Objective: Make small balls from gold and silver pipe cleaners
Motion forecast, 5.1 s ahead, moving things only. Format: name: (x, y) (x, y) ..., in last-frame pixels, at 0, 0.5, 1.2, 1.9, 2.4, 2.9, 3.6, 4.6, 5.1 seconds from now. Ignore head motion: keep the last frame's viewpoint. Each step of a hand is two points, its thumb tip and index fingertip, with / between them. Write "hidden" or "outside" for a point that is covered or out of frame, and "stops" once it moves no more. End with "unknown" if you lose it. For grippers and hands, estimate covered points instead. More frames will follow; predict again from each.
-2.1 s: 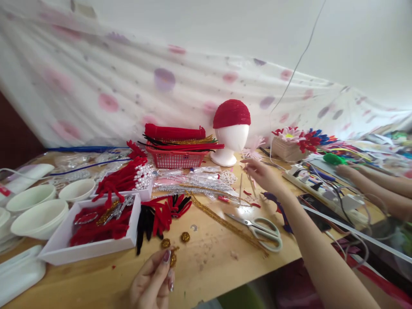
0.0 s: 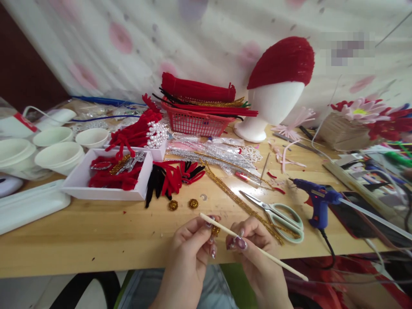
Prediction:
gold pipe cleaner ball: (215, 230) (213, 224) (212, 223) (210, 223) (207, 220) stops
wooden stick: (253, 246) (247, 248) (243, 248) (243, 244) (240, 243) (238, 242) (235, 241) (239, 243) (235, 241)
left hand: (220, 225)/(216, 220) (216, 224)/(211, 218) (208, 228)/(209, 221) (204, 229)/(207, 222) (206, 222)/(206, 222) (207, 221)/(204, 222) (206, 219)/(203, 223) (207, 220)/(203, 223) (207, 223)/(206, 220)
right hand: (237, 239)/(243, 239) (229, 251)/(239, 249) (232, 251)/(232, 254) (231, 246)/(228, 250) (228, 245)/(221, 247) (226, 245)/(218, 245) (223, 247)/(217, 244) (230, 246)/(218, 248) (228, 246)/(218, 247)

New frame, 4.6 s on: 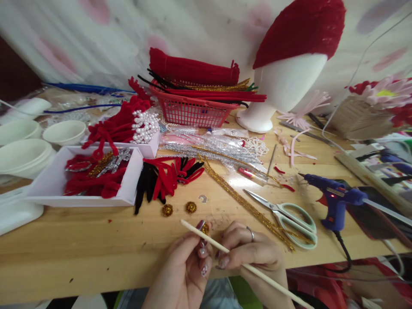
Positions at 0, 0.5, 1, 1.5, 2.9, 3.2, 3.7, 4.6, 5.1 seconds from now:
gold pipe cleaner ball: (205, 229) (204, 229) (204, 230) (204, 230) (204, 231) (204, 230) (211, 236) (211, 233) (220, 244)
wooden stick: (247, 265) (241, 262) (240, 262) (241, 262) (240, 263) (239, 262) (251, 257) (247, 258) (268, 240)
left hand: (206, 229)/(202, 233) (207, 231)/(205, 228) (208, 231)/(205, 230) (209, 231)/(204, 229) (205, 233)/(202, 233) (206, 232)/(204, 232) (211, 233)/(207, 231) (219, 238)/(209, 242) (228, 241)/(217, 246)
right hand: (235, 272)/(220, 272) (233, 271)/(220, 272) (229, 271)/(219, 271) (224, 273)/(220, 271) (233, 275)/(217, 273) (233, 273)/(219, 273) (236, 259)/(232, 256) (242, 273)/(239, 279) (273, 236)/(250, 231)

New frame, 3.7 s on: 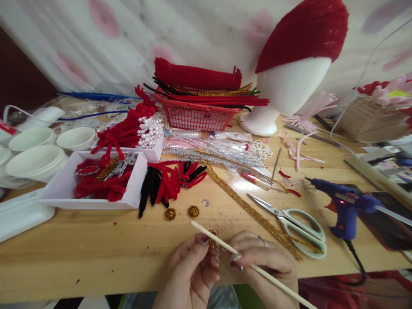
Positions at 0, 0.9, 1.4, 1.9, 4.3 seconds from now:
gold pipe cleaner ball: (214, 241) (213, 239) (222, 250) (224, 249) hidden
wooden stick: (253, 265) (249, 266) (271, 247) (270, 251) (293, 210)
left hand: (214, 238)/(209, 236) (221, 244)/(211, 247) (230, 247)/(219, 252) (235, 248)/(221, 248) unknown
right hand: (238, 266)/(233, 263) (244, 281)/(241, 287) (277, 243)/(253, 238) (277, 251)/(251, 247) (202, 234)/(205, 259)

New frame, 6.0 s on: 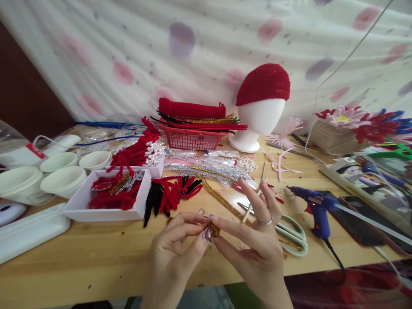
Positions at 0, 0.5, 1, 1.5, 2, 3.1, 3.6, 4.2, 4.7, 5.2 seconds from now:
gold pipe cleaner ball: (213, 229) (216, 240) (216, 245) (217, 256) (194, 248) (188, 213) (177, 216) (163, 220) (183, 249) (214, 290)
left hand: (213, 228)/(211, 234) (217, 235)/(215, 236) (213, 241)/(216, 248) (213, 249)/(215, 266) (193, 245)/(193, 258) unknown
right hand: (218, 221)/(212, 223) (215, 234)/(211, 229) (217, 238)/(211, 238) (216, 249)/(215, 250) (210, 250)/(204, 240) (197, 219)/(192, 214) (185, 223)/(180, 216) (171, 228)/(170, 221) (188, 239)/(191, 260) (215, 262)/(224, 296)

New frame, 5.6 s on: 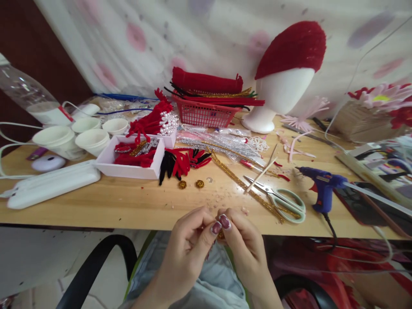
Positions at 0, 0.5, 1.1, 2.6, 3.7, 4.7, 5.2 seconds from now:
gold pipe cleaner ball: (221, 234) (221, 224) hidden (217, 182) stops
gold pipe cleaner: hidden hidden hidden hidden (206, 170) (211, 141) (230, 132)
left hand: (221, 222)/(219, 245) (218, 214)/(215, 221) (216, 220)/(222, 216) (178, 192)/(181, 186) (221, 128)/(226, 127) (193, 119)/(214, 125) (218, 160)/(213, 162)
right hand: (221, 218)/(223, 244) (223, 213)/(224, 235) (213, 217)/(214, 233) (242, 138)/(230, 136) (205, 171)/(190, 160) (203, 137)/(204, 129) (245, 137)/(242, 135)

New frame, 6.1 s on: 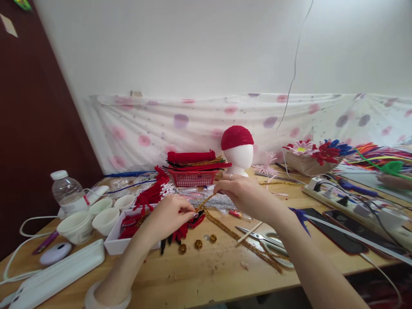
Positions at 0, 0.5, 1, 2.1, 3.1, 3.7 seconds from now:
gold pipe cleaner: (241, 184) (200, 216) (250, 208) (234, 204) (243, 201) (227, 215)
left hand: (194, 212)/(198, 217) (180, 191)/(184, 195) (200, 217)/(201, 223) (194, 222)/(195, 230) (191, 230)/(190, 235) (187, 217)/(185, 220)
right hand: (227, 189)/(212, 194) (204, 219)/(198, 215) (209, 209)/(211, 218) (206, 214)/(209, 224) (208, 225)/(207, 233) (199, 223)/(199, 234)

